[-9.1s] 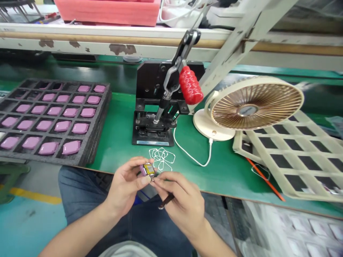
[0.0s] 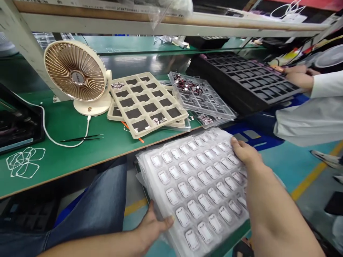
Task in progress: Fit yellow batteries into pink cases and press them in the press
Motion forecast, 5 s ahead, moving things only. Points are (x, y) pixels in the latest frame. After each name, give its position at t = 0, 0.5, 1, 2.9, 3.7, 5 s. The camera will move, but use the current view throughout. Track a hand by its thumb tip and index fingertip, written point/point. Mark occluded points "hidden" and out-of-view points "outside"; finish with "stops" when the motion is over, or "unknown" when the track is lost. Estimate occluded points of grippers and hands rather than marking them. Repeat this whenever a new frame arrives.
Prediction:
pink case with yellow battery: hidden outside outside (36, 211) outside outside
black tweezers: (81, 138) (81, 138) (81, 138) (166, 156) (32, 178) outside
clear plastic tray of covers: (198, 186) (86, 162) stops
pink back cover: hidden hidden hidden hidden (16, 184) outside
left hand: (175, 218)/(162, 196) (126, 223)/(125, 219) outside (19, 205)/(52, 189) outside outside

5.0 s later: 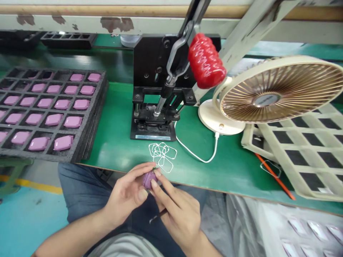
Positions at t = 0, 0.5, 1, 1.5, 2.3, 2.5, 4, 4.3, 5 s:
pink case with yellow battery: (150, 179) (148, 185) (149, 186) (144, 188) (143, 190) (148, 195) (150, 149) (153, 141) (132, 131)
black tweezers: (158, 216) (166, 208) (170, 201) (168, 211) (159, 226) (160, 226) (225, 141) (188, 108) hidden
press lever with red handle: (206, 61) (206, 61) (206, 61) (206, 61) (206, 61) (206, 61) (206, 61) (189, 52) outside
pink back cover: (150, 179) (148, 184) (149, 185) (144, 188) (143, 189) (148, 194) (150, 149) (153, 142) (132, 131)
left hand: (148, 191)/(151, 171) (141, 183)/(142, 168) (148, 192)/(148, 174) (143, 186)/(145, 180) (144, 192)/(145, 181) (146, 194)/(150, 185) (148, 153)/(154, 149) (156, 143)/(158, 142) (134, 133)/(137, 127)
right hand: (158, 190)/(151, 182) (149, 190)/(149, 186) (154, 190)/(151, 191) (152, 195)/(150, 180) (153, 193)/(147, 186) (156, 196)/(149, 189) (196, 133)/(190, 126) (175, 64)/(162, 72) (156, 127)/(150, 118)

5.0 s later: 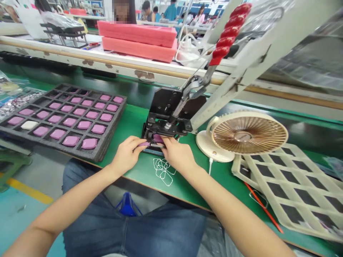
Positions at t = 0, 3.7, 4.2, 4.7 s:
pink case with yellow battery: hidden (109, 143) (146, 185) (145, 185)
black tweezers: hidden hidden (176, 209) (176, 218)
closed pink case: (158, 138) (95, 94) stops
left hand: (145, 145)/(148, 141) (105, 138)/(112, 130) (144, 185)/(149, 172) (142, 184)/(148, 172)

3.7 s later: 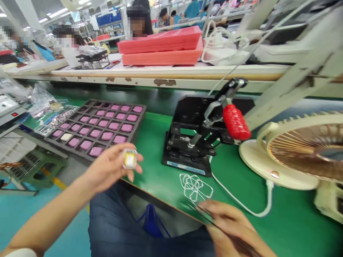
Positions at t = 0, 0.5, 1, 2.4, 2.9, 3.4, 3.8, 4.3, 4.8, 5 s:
pink case with yellow battery: (130, 158) (173, 212) (171, 211) (182, 218) (193, 228) (206, 240) (220, 253) (191, 218) (190, 215) (183, 203)
black tweezers: hidden (219, 256) outside hidden outside hidden outside (223, 214) (226, 209) (223, 239)
left hand: (125, 154)/(132, 145) (170, 212)/(176, 196) (167, 210)/(174, 195) (183, 203)/(179, 192) unknown

